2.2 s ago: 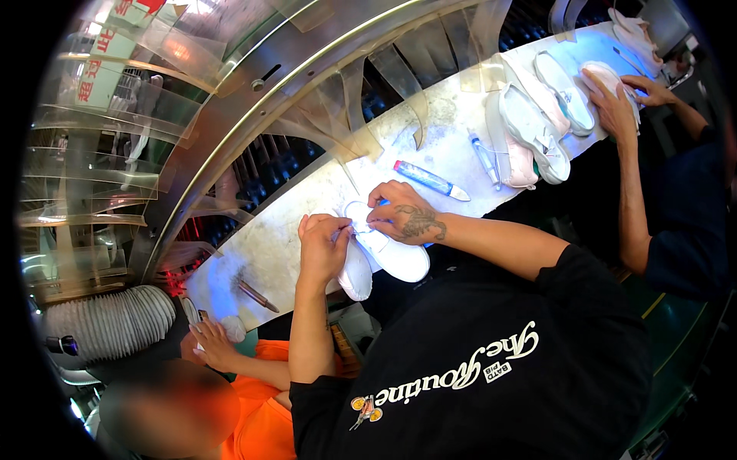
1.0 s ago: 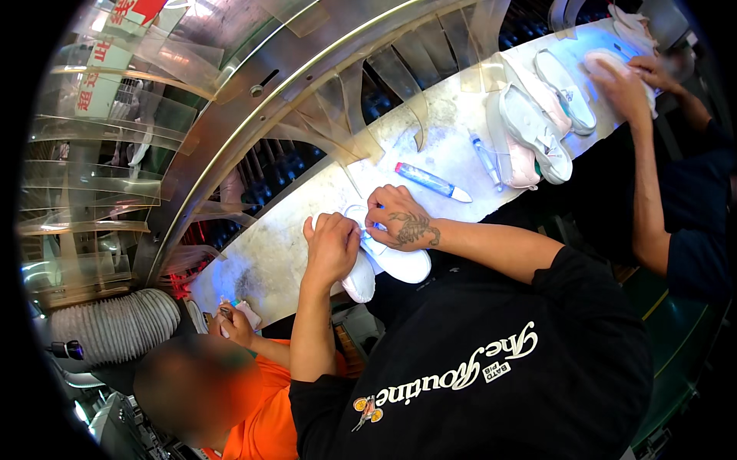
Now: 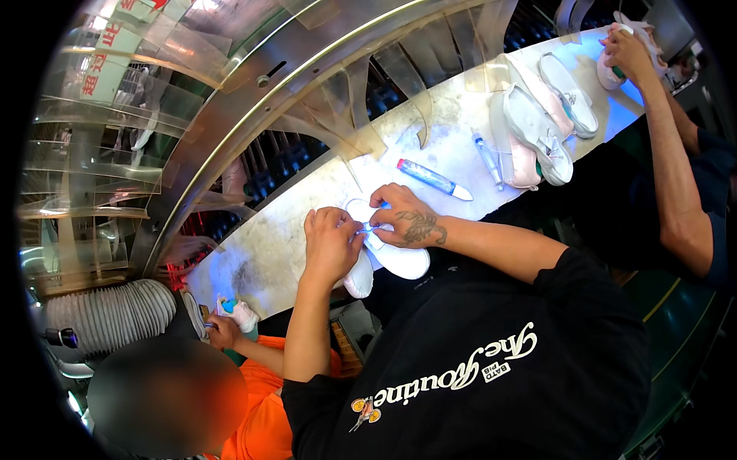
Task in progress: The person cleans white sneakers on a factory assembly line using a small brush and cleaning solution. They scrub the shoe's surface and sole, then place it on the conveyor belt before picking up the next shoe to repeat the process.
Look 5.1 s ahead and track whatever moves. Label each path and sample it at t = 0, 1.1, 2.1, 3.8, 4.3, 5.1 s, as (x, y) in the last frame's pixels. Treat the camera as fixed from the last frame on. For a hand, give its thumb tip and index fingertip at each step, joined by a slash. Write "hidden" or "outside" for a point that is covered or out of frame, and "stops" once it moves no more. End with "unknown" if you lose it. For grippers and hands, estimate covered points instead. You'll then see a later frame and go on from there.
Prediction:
pink and white sneaker upper on a teal last: (358, 274) (339, 249) (381, 244) (380, 256) (377, 248) (393, 251)
white rubber shoe sole: (391, 250) (388, 242) (422, 282) (395, 306) (398, 286) (422, 279)
left hand: (360, 236)/(358, 230) (365, 282)/(341, 278) (404, 297)/(391, 293) (415, 302)/(385, 297) (409, 287)/(380, 289) (427, 290)/(399, 286)
right hand: (378, 233)/(377, 225) (431, 269)/(421, 262) (412, 289)/(412, 274) (415, 290)/(391, 273) (410, 287)/(390, 262) (433, 281)/(414, 249)

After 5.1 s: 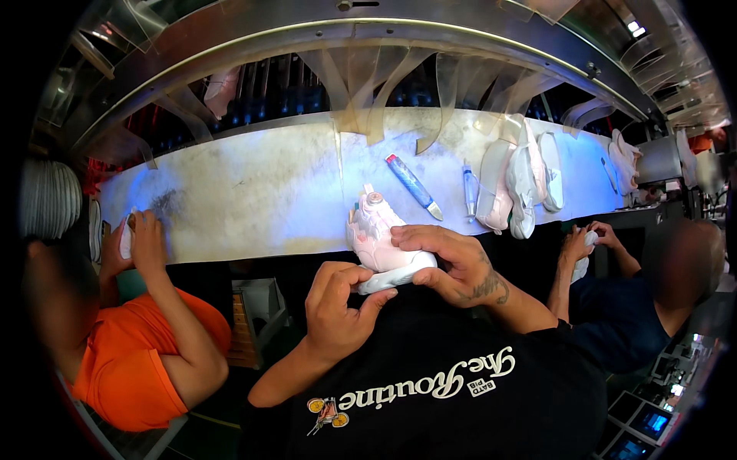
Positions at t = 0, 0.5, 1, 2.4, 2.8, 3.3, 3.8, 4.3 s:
pink and white sneaker upper on a teal last: (378, 237) (378, 241) (383, 247) (385, 245) (392, 238) (391, 236) (399, 242) (413, 229)
white rubber shoe sole: (395, 276) (394, 278) (398, 280) (400, 286) (393, 273) (393, 271) (394, 275) (410, 265)
left hand: (389, 289)/(367, 276) (392, 289)/(369, 276) (398, 288)/(376, 279) (397, 290)/(383, 283) (396, 276)/(379, 269) (392, 277)/(376, 266) (388, 273)/(380, 255) (407, 264)/(397, 247)
right hand: (411, 280)/(401, 243) (414, 280)/(400, 249) (422, 278)/(404, 254) (418, 287)/(415, 267) (411, 275)/(418, 245) (413, 277)/(406, 244) (415, 283)/(409, 223) (416, 268)/(431, 214)

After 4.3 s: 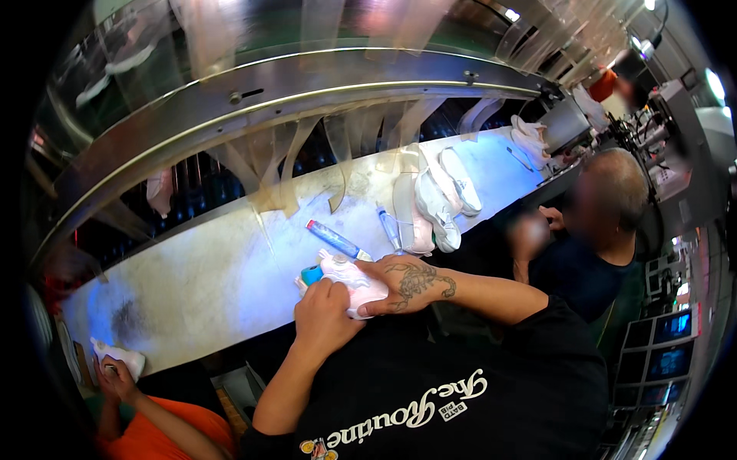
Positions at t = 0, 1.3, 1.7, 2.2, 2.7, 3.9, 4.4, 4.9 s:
pink and white sneaker upper on a teal last: (349, 282) (309, 308) (314, 305) (305, 316) (289, 313) (272, 311) (258, 305) (259, 295)
white rubber shoe sole: (358, 314) (322, 359) (335, 346) (330, 355) (295, 359) (299, 330) (264, 341) (270, 323)
left hand: (356, 313)/(340, 303) (343, 378)/(306, 326) (353, 370)/(312, 323) (330, 374)/(311, 344) (320, 361)/(279, 329) (292, 352)/(262, 328) (257, 333)/(227, 316) (262, 326)/(239, 296)
right hand: (364, 315)/(360, 263) (340, 366)/(340, 353) (342, 356)/(344, 347) (335, 367)/(326, 341) (309, 359)/(304, 337) (294, 348)/(287, 313) (282, 351)/(276, 317) (279, 337)/(280, 315)

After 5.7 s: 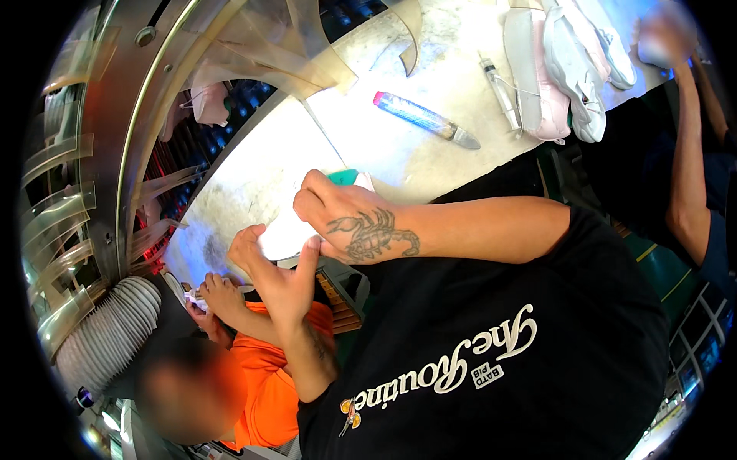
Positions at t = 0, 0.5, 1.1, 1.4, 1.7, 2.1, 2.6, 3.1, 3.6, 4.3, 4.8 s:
pink and white sneaker upper on a teal last: (293, 228) (336, 207) (333, 198) (323, 203) (329, 217) (324, 240) (324, 239) (322, 242) (313, 255) (318, 252) (318, 248)
white rubber shoe sole: (352, 245) (362, 240) (376, 226) (366, 233) (379, 239) (373, 253) (370, 254) (381, 251) (364, 260) (371, 256) (359, 264)
left hand: (311, 242)/(263, 228) (301, 220)/(289, 209) (384, 265)/(357, 241) (376, 279)/(352, 237) (379, 277)/(353, 230) (369, 282)/(341, 240) (364, 286)/(343, 242) (375, 285)/(360, 238) (355, 286)/(342, 240) (362, 288)/(342, 244) (363, 296)/(332, 268)
right hand: (323, 246)/(309, 213) (361, 205)/(357, 163) (293, 170)/(306, 158) (280, 175)/(297, 161) (280, 194)/(295, 177) (282, 218)/(295, 196) (274, 213)/(290, 192) (269, 215)/(284, 191) (266, 224)/(282, 198) (272, 228)/(285, 202) (281, 224)/(286, 202)

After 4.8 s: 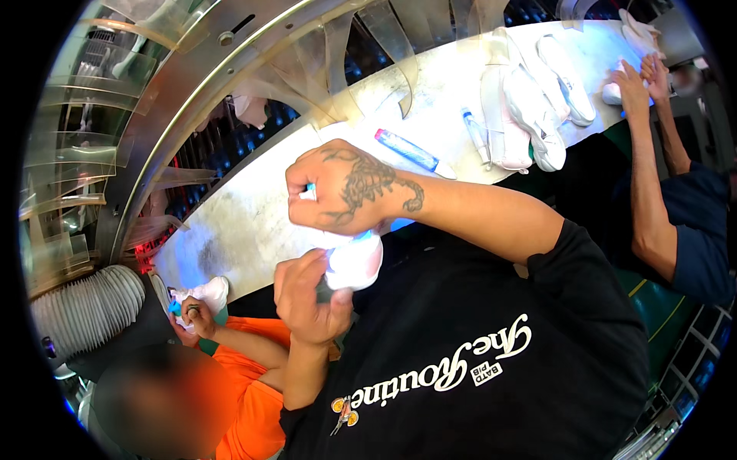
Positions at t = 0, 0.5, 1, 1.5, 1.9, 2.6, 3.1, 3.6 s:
pink and white sneaker upper on a teal last: (322, 237) (318, 170) (324, 181) (326, 180) (336, 185) (380, 231) (364, 244) (348, 250)
white rubber shoe sole: (355, 255) (341, 215) (344, 220) (351, 220) (361, 227) (375, 288) (339, 262) (328, 250)
left hand: (355, 284)/(331, 258) (361, 234)/(322, 205) (372, 240)/(321, 202) (377, 240)/(334, 206) (385, 246)/(347, 218) (393, 292)/(383, 285) (356, 291)/(356, 290) (340, 266)/(334, 263)
right hand: (298, 209)/(302, 197) (360, 211)/(332, 165) (364, 230)/(346, 197) (374, 228)/(353, 198) (381, 232)/(368, 207) (407, 279)/(379, 269) (385, 274)/(366, 265) (376, 256)/(357, 258)

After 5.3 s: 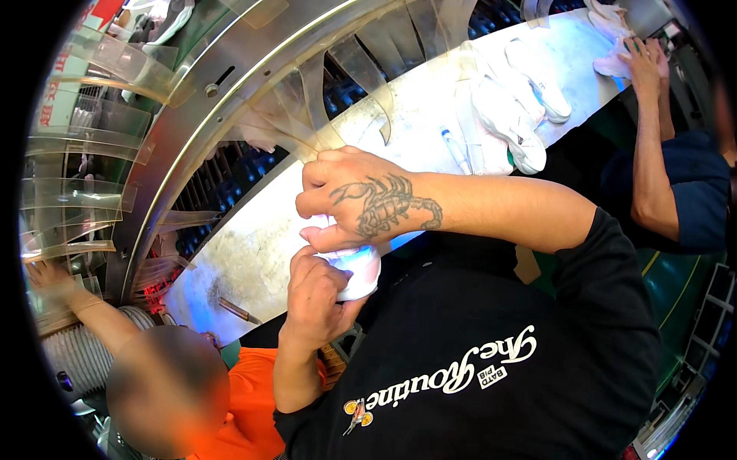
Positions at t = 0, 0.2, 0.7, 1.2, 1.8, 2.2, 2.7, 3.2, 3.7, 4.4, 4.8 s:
pink and white sneaker upper on a teal last: (328, 224) (334, 220) (335, 233) (371, 247) (376, 248) (371, 241) (375, 271) (354, 249) (357, 250) (319, 261) (316, 269)
white rubber shoe sole: (358, 267) (353, 257) (348, 266) (396, 280) (391, 275) (382, 267) (388, 309) (366, 288) (370, 287) (334, 304) (333, 311)
left hand: (366, 283)/(346, 282) (362, 275)/(336, 262) (374, 276)/(330, 265) (415, 299)/(378, 273) (412, 284)/(374, 268) (388, 275)/(358, 253) (406, 304)/(350, 247) (381, 282)/(332, 231) (393, 278)/(335, 226) (343, 298)/(301, 255) (355, 307)/(300, 261)
right hand: (313, 238)/(318, 212) (310, 218)/(309, 188) (384, 271)/(353, 236) (411, 295)/(398, 263) (400, 288)/(385, 247) (395, 284)/(374, 231) (401, 291)/(349, 231) (375, 282)/(311, 201) (379, 282)/(313, 194) (359, 290)/(324, 258) (352, 284)/(338, 274)

